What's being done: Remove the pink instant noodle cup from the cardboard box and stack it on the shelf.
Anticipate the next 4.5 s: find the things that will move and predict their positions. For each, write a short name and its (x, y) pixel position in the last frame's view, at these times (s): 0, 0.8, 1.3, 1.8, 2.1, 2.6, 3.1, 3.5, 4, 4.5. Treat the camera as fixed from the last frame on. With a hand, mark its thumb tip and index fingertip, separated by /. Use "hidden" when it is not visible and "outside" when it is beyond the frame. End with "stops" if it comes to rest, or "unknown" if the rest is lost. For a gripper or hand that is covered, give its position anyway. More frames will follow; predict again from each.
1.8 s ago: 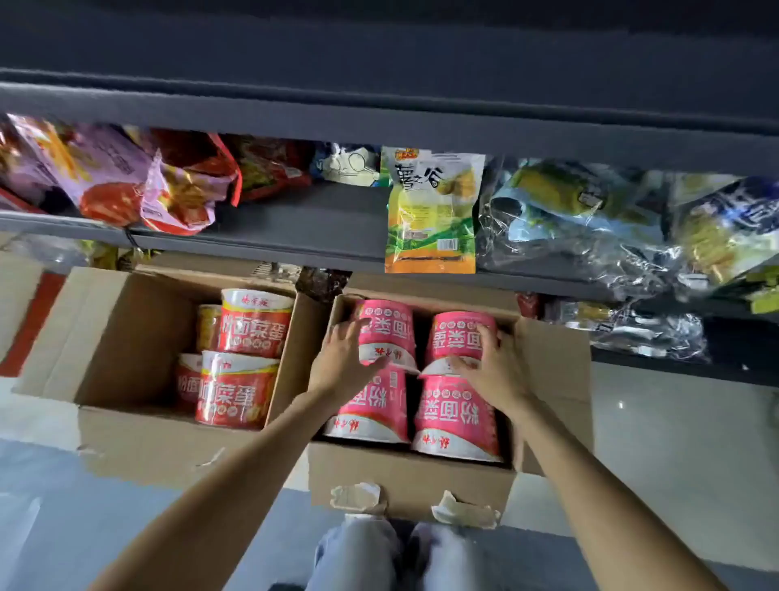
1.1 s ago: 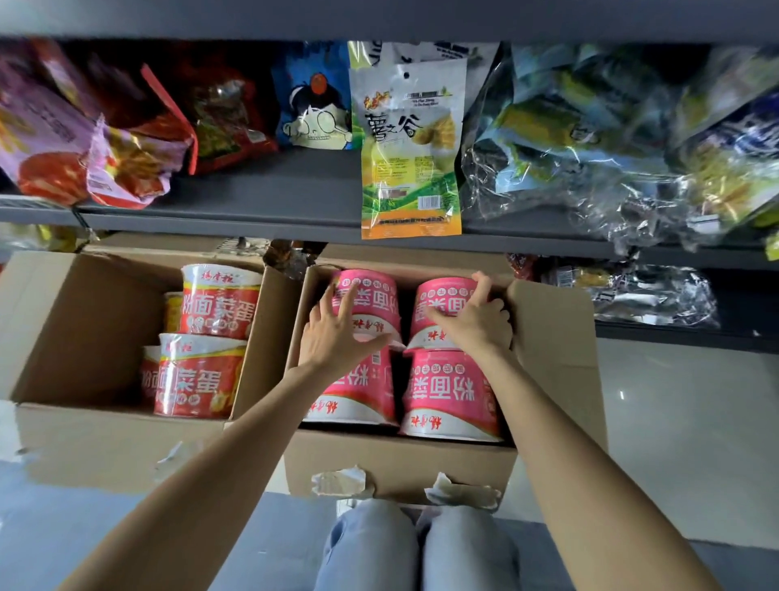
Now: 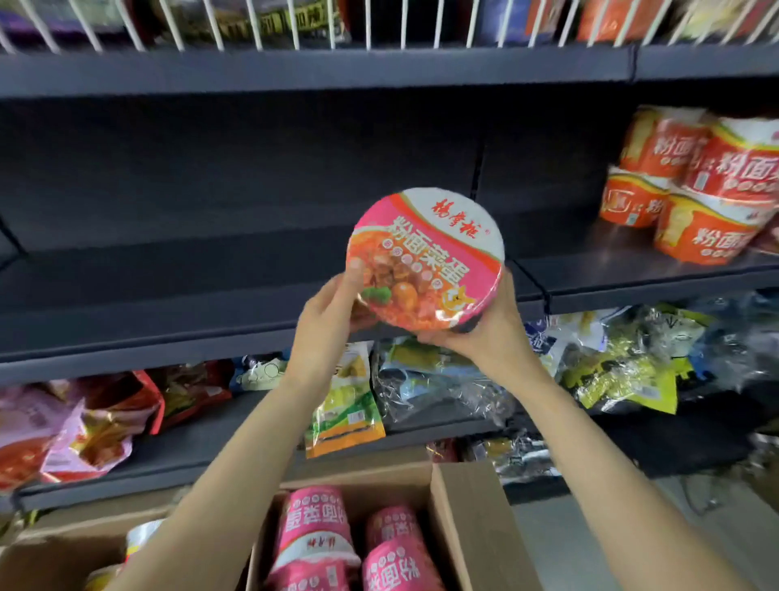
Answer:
pink instant noodle cup: (425, 260) (443, 217) stops
pink instant noodle cup: (400, 569) (400, 569) (397, 581) (399, 538) (417, 393) (438, 192) (455, 153) (451, 161) stops
pink instant noodle cup: (310, 578) (310, 578) (310, 578) (310, 578) (310, 578) (310, 578) (310, 578) (310, 578) (310, 578) outside
left hand: (364, 258)/(383, 268) (390, 261)/(394, 245) (361, 555)/(359, 500) (334, 489)/(342, 475) (375, 461)/(365, 385) (450, 216)/(397, 169) (452, 185)/(439, 139) (377, 273)/(382, 253) outside/(277, 562) outside/(294, 571)
right hand: (413, 333)/(463, 249) (434, 267)/(435, 252) outside/(388, 519) (411, 544)/(395, 477) (462, 373)/(444, 372) (444, 242)/(506, 166) (460, 184)/(489, 137) (418, 287)/(410, 268) (338, 564)/(298, 530) (355, 530)/(287, 540)

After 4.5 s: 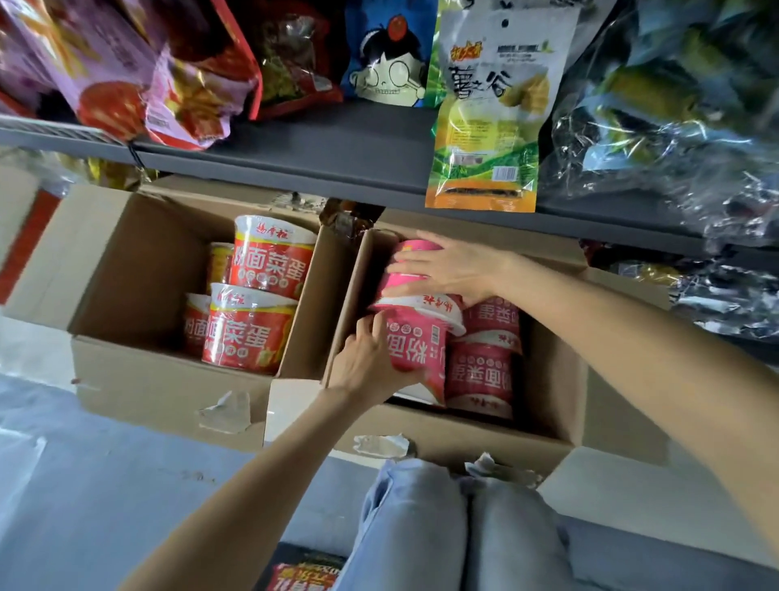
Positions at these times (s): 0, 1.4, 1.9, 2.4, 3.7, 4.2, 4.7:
pink instant noodle cup: (420, 286) outside hidden hidden hidden hidden hidden
pink instant noodle cup: (411, 353) (465, 249) outside outside outside stops
left hand: (429, 371)/(389, 313) (445, 236)/(389, 191) unknown
right hand: (458, 301)/(387, 284) outside unknown

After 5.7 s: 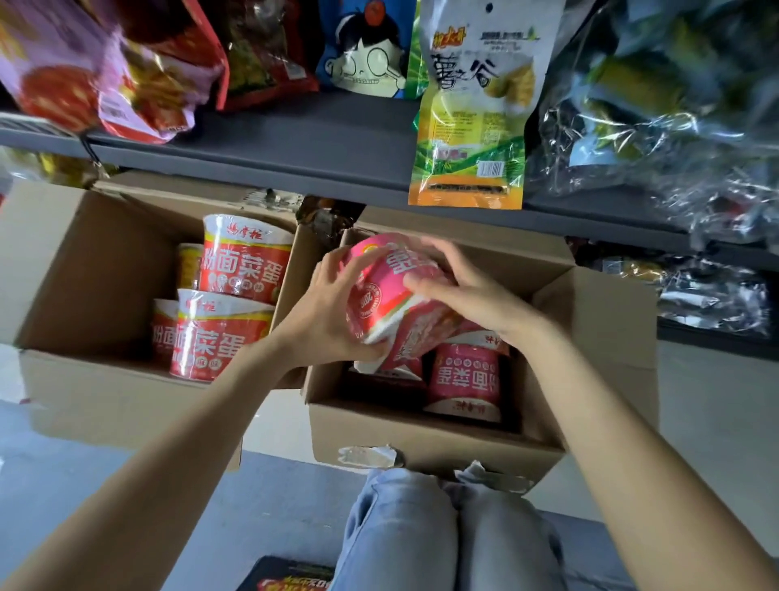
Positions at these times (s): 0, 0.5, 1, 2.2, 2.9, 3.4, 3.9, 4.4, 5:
pink instant noodle cup: (399, 300) outside hidden hidden hidden hidden hidden hidden hidden
pink instant noodle cup: (392, 369) (392, 369) (392, 369) (392, 369) (394, 329) outside hidden hidden hidden
left hand: (394, 349)/(389, 248) outside outside (347, 254)/(334, 219) (343, 311)/(332, 265) (416, 281)/(314, 111) unknown
right hand: (405, 277)/(411, 239) (449, 123)/outside unknown

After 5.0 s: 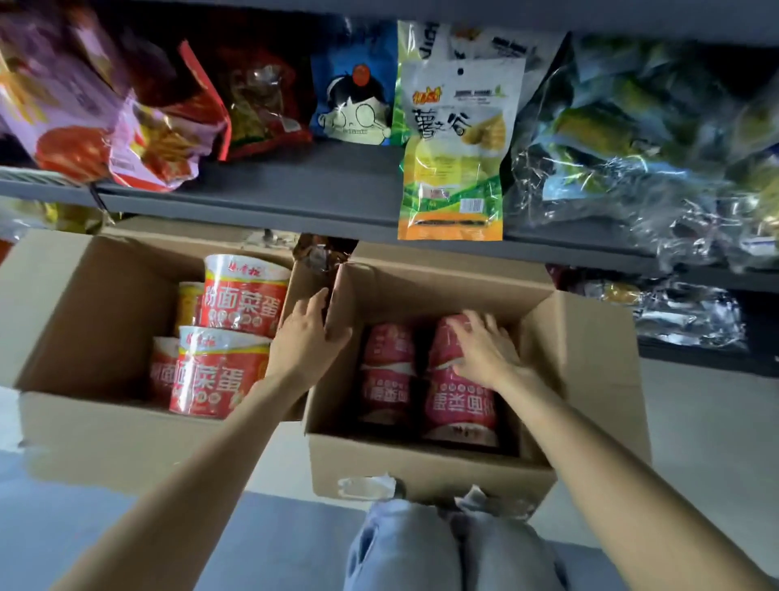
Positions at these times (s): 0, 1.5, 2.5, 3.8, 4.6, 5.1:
pink instant noodle cup: (453, 344) (457, 373) (453, 378) outside outside outside
pink instant noodle cup: (460, 408) (405, 388) (410, 330) hidden hidden hidden
left hand: (346, 326)/(324, 285) (405, 423)/(388, 350) (416, 359)/(369, 289) unknown
right hand: (453, 363)/(451, 316) (438, 372)/(432, 315) (445, 410)/(461, 340) outside unknown

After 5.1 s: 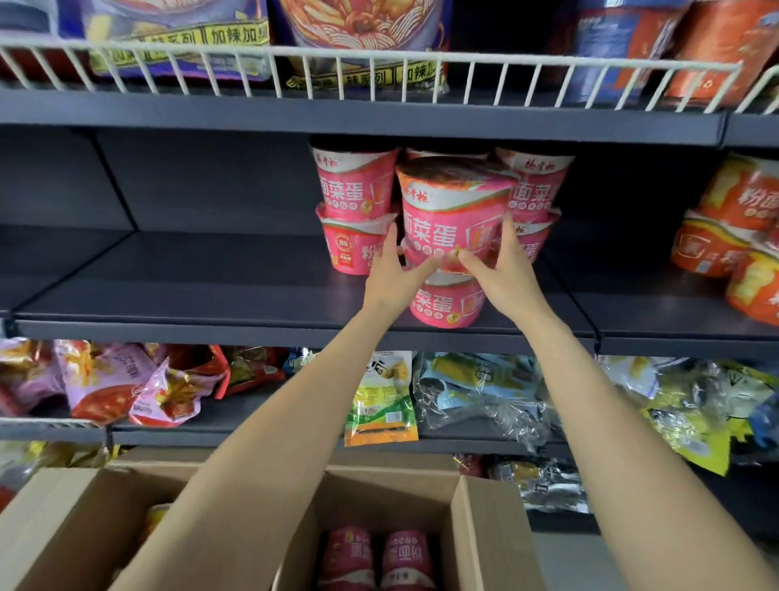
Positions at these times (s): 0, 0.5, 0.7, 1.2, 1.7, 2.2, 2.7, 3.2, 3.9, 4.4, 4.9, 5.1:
pink instant noodle cup: (348, 556) (348, 556) (348, 556) (341, 548) (343, 548) (367, 526) (306, 335) (350, 278) hidden hidden hidden (347, 292)
pink instant noodle cup: outside outside outside outside outside outside outside outside outside outside (352, 517) (356, 487)
left hand: (455, 247)/(401, 217) (303, 425)/(311, 406) (289, 509)/(276, 478) (295, 531)/(290, 509) (292, 533)/(287, 513) (329, 549)/(306, 500) (275, 355)/(267, 338) (335, 287)/(329, 269) (302, 529)/(289, 502) (292, 526)/(287, 510) (316, 524)/(302, 497) (349, 572)/(297, 457)
right hand: (457, 249)/(503, 206) (396, 453)/(387, 431) (358, 525)/(355, 497) (344, 563)/(358, 543) (319, 566)/(366, 537) (365, 518)/(397, 499) (346, 379)/(361, 339) (354, 318)/(367, 287) (349, 583)/(341, 548) outside/(328, 576) (366, 522)/(385, 485) (386, 498)/(396, 472)

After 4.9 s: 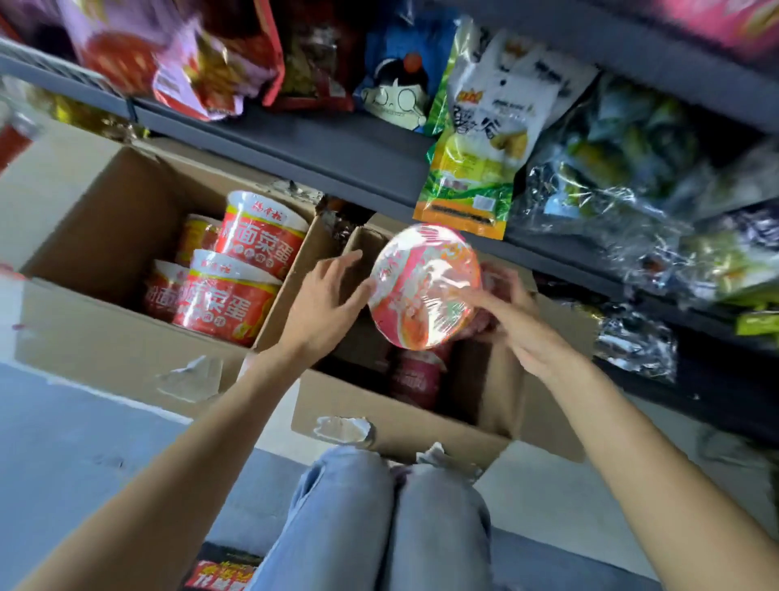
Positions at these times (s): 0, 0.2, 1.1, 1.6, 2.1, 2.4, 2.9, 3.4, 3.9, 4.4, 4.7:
pink instant noodle cup: (428, 288) (486, 240) outside outside stops
pink instant noodle cup: (429, 340) (429, 340) (429, 340) (429, 340) (429, 340) (423, 338) (424, 338) (437, 293) outside outside outside
left hand: (380, 280)/(362, 249) (456, 342)/(392, 177) outside outside (361, 287)/(348, 239) (349, 273)/(343, 244) (342, 272)/(341, 247) (398, 328)/(383, 250) outside outside outside
right hand: (449, 298)/(473, 268) (556, 268)/(525, 250) outside outside (429, 327)/(438, 304) (412, 340)/(443, 329) (401, 348)/(451, 328) (458, 288)/(466, 265) outside outside outside

